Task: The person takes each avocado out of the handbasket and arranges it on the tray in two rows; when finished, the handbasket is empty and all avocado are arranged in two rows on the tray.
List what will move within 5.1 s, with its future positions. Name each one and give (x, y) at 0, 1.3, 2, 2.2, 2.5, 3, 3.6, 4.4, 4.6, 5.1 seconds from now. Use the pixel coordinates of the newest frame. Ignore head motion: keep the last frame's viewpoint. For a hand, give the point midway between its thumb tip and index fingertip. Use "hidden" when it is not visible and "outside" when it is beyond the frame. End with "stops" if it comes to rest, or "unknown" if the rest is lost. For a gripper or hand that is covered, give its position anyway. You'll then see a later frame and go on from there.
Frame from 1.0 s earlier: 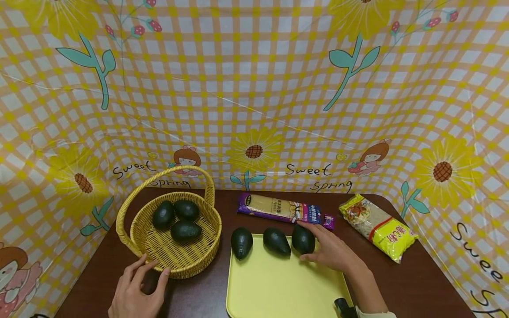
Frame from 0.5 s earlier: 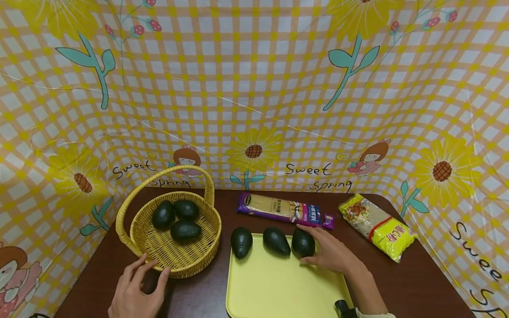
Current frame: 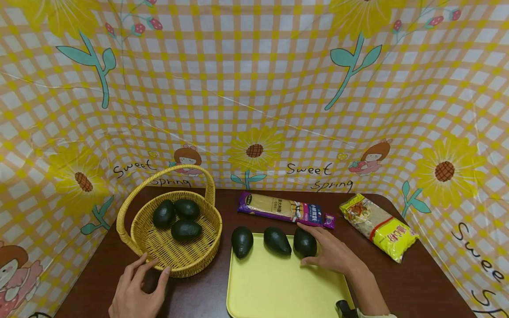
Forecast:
right hand: (311, 240) (261, 224) (229, 224) (223, 224) (215, 226) (205, 228) (200, 231) stops

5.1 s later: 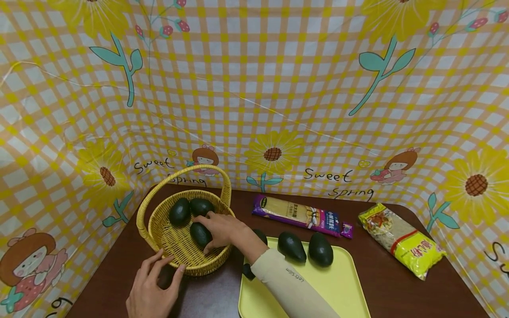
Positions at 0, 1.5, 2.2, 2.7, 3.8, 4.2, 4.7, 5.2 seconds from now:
dark green avocado: (202, 235) (212, 229) (224, 234) (231, 241) (249, 260) (251, 268) (251, 277) (252, 284)
right hand: (212, 234) (223, 230) (233, 235) (240, 241) (260, 260) (262, 267) (261, 277) (262, 283)

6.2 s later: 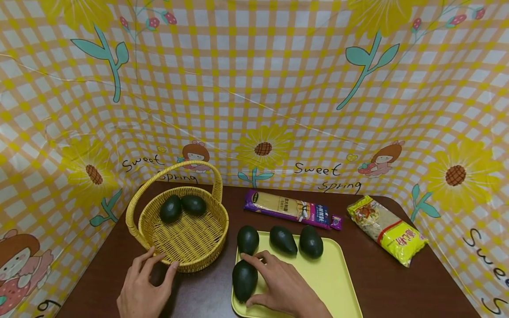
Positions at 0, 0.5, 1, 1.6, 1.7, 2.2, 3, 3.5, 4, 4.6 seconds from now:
right hand: (255, 275) (251, 263) (243, 243) (224, 222) (222, 220) (215, 214) (210, 207) (205, 206) stops

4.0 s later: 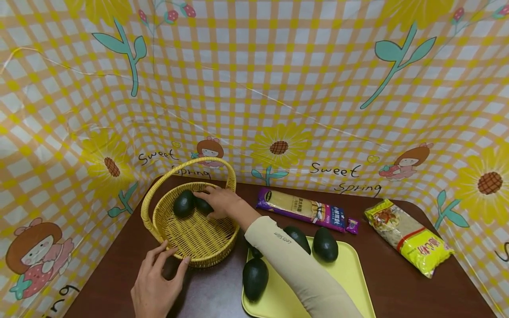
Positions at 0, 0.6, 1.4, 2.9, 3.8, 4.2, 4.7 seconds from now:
dark green avocado: (205, 203) (206, 207) (209, 209) (214, 214) (223, 222) (229, 223) (236, 228)
right hand: (215, 205) (217, 206) (219, 209) (223, 213) (232, 221) (238, 222) (245, 226)

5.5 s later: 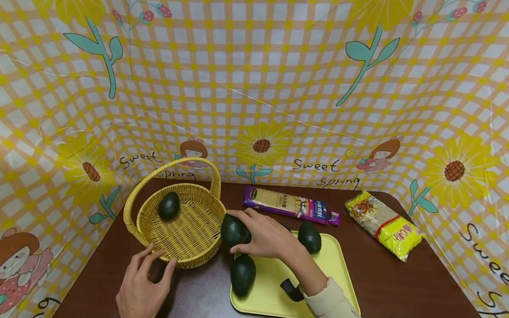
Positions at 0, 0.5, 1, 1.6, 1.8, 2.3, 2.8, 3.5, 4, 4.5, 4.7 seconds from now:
dark green avocado: (235, 232) (239, 235) (243, 239) (251, 243) (253, 244) (259, 249) (263, 254) (270, 261) (274, 267) (277, 274) (277, 274)
right hand: (243, 229) (248, 233) (254, 236) (260, 240) (262, 242) (269, 246) (274, 251) (279, 259) (282, 264) (284, 271) (285, 272)

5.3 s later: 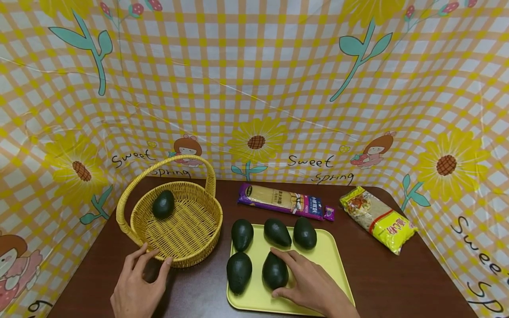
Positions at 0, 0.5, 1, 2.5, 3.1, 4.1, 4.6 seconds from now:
right hand: (282, 267) (280, 259) (271, 249) (226, 228) (210, 224) (196, 220) (190, 216)

